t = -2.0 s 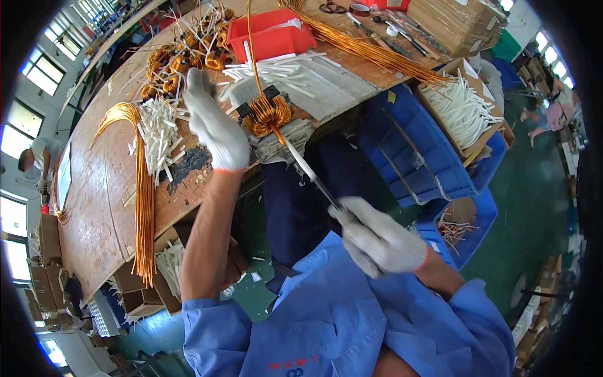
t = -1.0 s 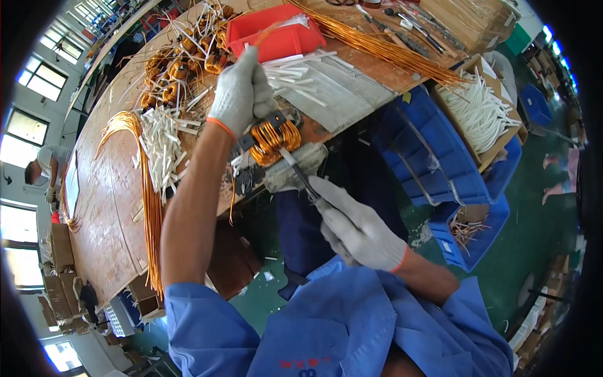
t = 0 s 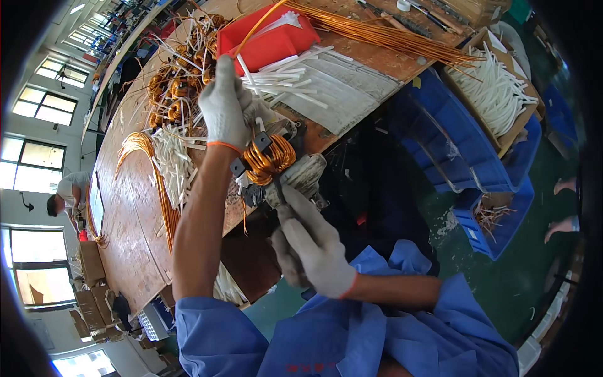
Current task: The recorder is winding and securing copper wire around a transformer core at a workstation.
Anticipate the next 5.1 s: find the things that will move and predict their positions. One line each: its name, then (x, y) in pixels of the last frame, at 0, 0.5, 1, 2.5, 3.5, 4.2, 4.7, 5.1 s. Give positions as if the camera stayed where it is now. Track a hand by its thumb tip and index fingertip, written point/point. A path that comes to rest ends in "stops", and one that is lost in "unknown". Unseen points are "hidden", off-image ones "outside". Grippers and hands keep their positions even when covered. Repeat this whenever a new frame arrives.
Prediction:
copper-wound toroidal core: (268, 158) (268, 158) (268, 158) (268, 158) (263, 163) (267, 162) (268, 164) (260, 176)
copper winding wire: (247, 38) (242, 42) (241, 141) (264, 18) (279, 207) (281, 209) (282, 210) (280, 190)
white-tipped hook tool: (284, 207) (418, 230) (314, 232) (286, 222) (403, 82) (362, 64) (334, 54) (334, 54)
left hand: (222, 58)/(232, 84) (205, 42)/(204, 68) outside/(208, 23) (268, 28)/(267, 65) (275, 179)/(248, 139) (284, 183)/(254, 142) (282, 188)/(255, 146) (287, 192)/(236, 145)
right hand: (291, 229)/(284, 198) (442, 266)/(426, 241) (346, 263)/(326, 236) (329, 235)/(298, 218) (413, 78)/(397, 70) (288, 248)/(280, 222) (280, 233)/(277, 240) (278, 133)/(277, 140)

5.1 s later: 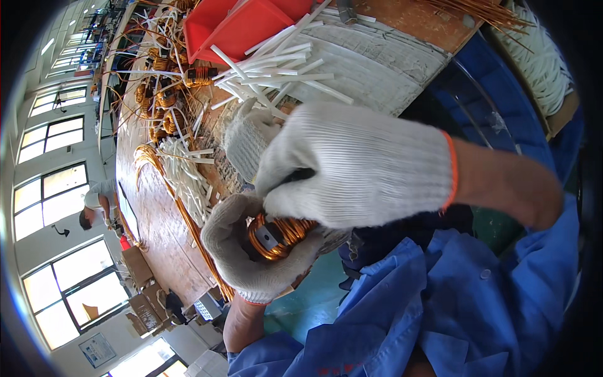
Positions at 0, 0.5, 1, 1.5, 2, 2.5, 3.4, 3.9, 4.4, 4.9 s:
copper-wound toroidal core: (278, 235) (283, 235) (288, 236) (293, 219) (280, 223) (282, 218) (285, 229) stops
copper winding wire: (305, 253) (296, 237) (282, 213) (295, 201) (317, 241) (334, 271) (344, 249) (343, 250) (475, 265) (476, 276)
long white insulating sleeve: hidden hidden hidden hidden hidden hidden hidden (348, 130) (498, 255) (479, 274)
left hand: (314, 238)/(240, 200) (325, 234)/(268, 188) (320, 242)/(273, 212) (301, 230)/(288, 215) (304, 232)/(265, 192) (302, 224)/(265, 188) (415, 268)/(423, 257) (425, 269)/(427, 263) (445, 259)/(457, 252) (453, 269)/(459, 258)
right hand: (289, 196)/(290, 196) (284, 191)/(284, 188) (295, 205)/(277, 198) (320, 188)/(305, 173) (330, 303)/(316, 266) (338, 283)/(338, 306) (484, 204)/(486, 198) (393, 155)/(372, 134) (488, 265)/(484, 254) (467, 268)/(481, 251)

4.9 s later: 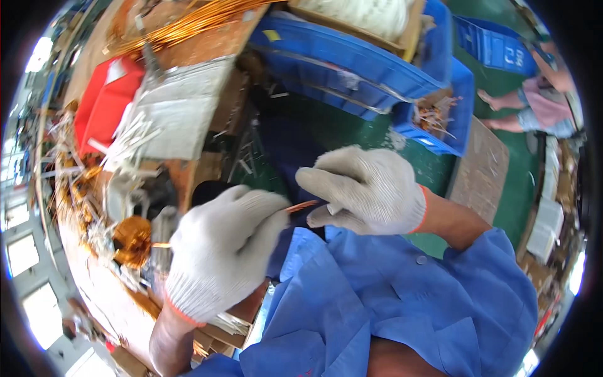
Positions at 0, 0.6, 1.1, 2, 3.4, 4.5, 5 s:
copper winding wire: (297, 206) (308, 198) (302, 206) (260, 221) (271, 203) (289, 211) (296, 202)
long white insulating sleeve: (334, 207) (354, 185) (329, 200) (289, 214) (307, 186) (321, 231) (319, 194)
left hand: (275, 216)/(281, 203) (286, 208)/(284, 204) (278, 217)/(282, 214) (231, 233)/(237, 213) (239, 224)/(242, 214) (276, 215)/(277, 210) (271, 213)/(275, 211)
right hand: (318, 211)/(306, 183) (343, 206)/(339, 172) (329, 211)/(332, 195) (303, 220)/(294, 196) (315, 189)/(306, 191) (303, 221)/(302, 204) (320, 204)/(324, 192)

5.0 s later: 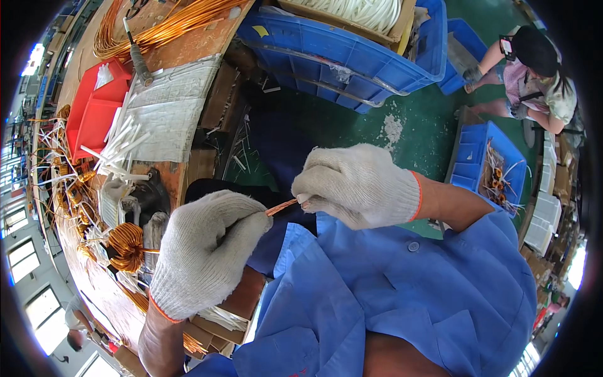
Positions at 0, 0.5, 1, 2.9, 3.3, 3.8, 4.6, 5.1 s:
copper-wound toroidal core: (125, 247) (125, 247) (125, 247) (134, 245) (134, 243) (137, 241) (134, 244) (131, 241)
copper winding wire: (279, 207) (155, 254) (216, 254) (157, 260) (157, 257) hidden hidden (221, 147)
long white insulating sleeve: (303, 198) (265, 225) (233, 248) (183, 270) (183, 265) (157, 249) (136, 225) (163, 186)
left hand: (255, 220)/(259, 218) (255, 217)/(258, 210) (192, 264)/(183, 241) (142, 248)/(122, 229) (141, 244)/(123, 228) (120, 221)/(124, 228) (155, 241)/(124, 227) (151, 233)/(125, 227)
right hand: (305, 208)/(308, 196) (284, 218)/(286, 199) (236, 257)/(235, 245) (203, 279)/(206, 285) (201, 274)/(205, 284) (170, 251)/(177, 268) (143, 208)/(134, 196) (223, 245)/(216, 236)

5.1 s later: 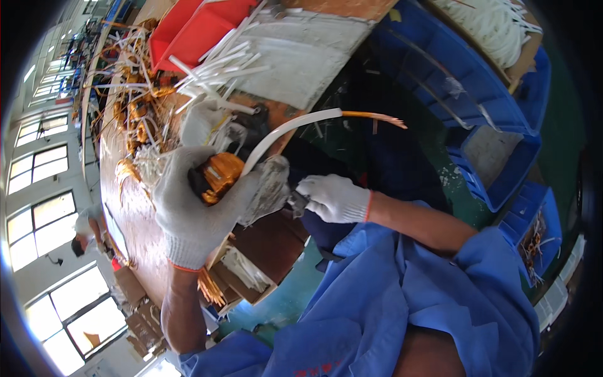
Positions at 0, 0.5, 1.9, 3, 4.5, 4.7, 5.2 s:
copper-wound toroidal core: (218, 177) (221, 174) (215, 173) (223, 166) (233, 178) (234, 179) (236, 162)
copper winding wire: (367, 115) (369, 117) (236, 13) hidden (234, 13) (262, 15) (241, 11)
long white insulating sleeve: (283, 129) (286, 124) (243, 90) (233, 120) (230, 135) (241, 134) (255, 88)
metal vise handle: (298, 202) hidden (316, 195) (290, 211) (295, 218) (295, 218) (309, 200)
left hand: (248, 175)/(215, 159) (248, 172)/(217, 160) (228, 174)/(216, 151) (242, 168)/(220, 140) (247, 182)/(221, 140) (259, 182)/(227, 145) (261, 172)/(229, 130)
right hand: (302, 209)/(298, 197) (287, 224)/(301, 200) (307, 277)/(277, 260) (303, 238)/(281, 227) (246, 96)/(244, 95) (264, 109)/(249, 103) (273, 269)/(284, 250)

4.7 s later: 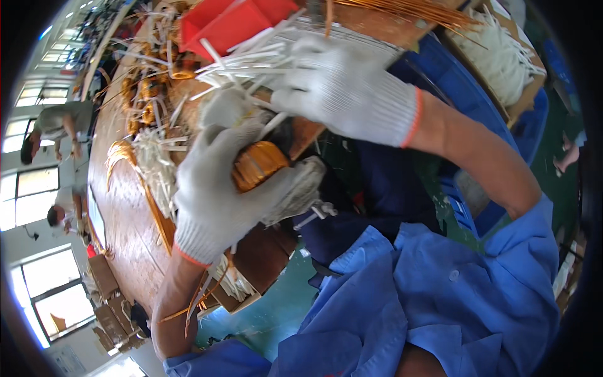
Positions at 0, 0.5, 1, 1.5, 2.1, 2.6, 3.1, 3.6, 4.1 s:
copper-wound toroidal core: (259, 166) (264, 149) (256, 166) (251, 163) (252, 169) (268, 186) (253, 159) (257, 168) (257, 168)
copper winding wire: (329, 17) (318, 6) (312, 15) (360, 40) (284, 15) (357, 72) (357, 114) (356, 153) (354, 186)
long white insulating sleeve: (274, 123) (302, 81) (295, 93) (267, 128) (263, 148) (303, 163) (282, 145) hidden hidden
metal vise handle: (309, 219) (327, 201) (345, 182) (346, 181) (346, 181) (337, 190) (328, 199) (333, 193) (345, 185)
left hand: (283, 174)/(258, 131) (289, 163)/(262, 117) (273, 174)/(252, 134) (279, 176)/(252, 129) (294, 177)/(212, 120) (291, 188)/(252, 129) (276, 166)/(257, 136) (211, 162)/(210, 149) (182, 148)/(182, 133)
right hand: (303, 103)/(289, 95) (271, 272)/(284, 253) (349, 130)/(360, 120) (296, 115)/(289, 103) (297, 123)/(283, 110) (333, 162)/(316, 149) (320, 207)/(325, 192) (354, 192)/(351, 181) (365, 138)/(368, 113)

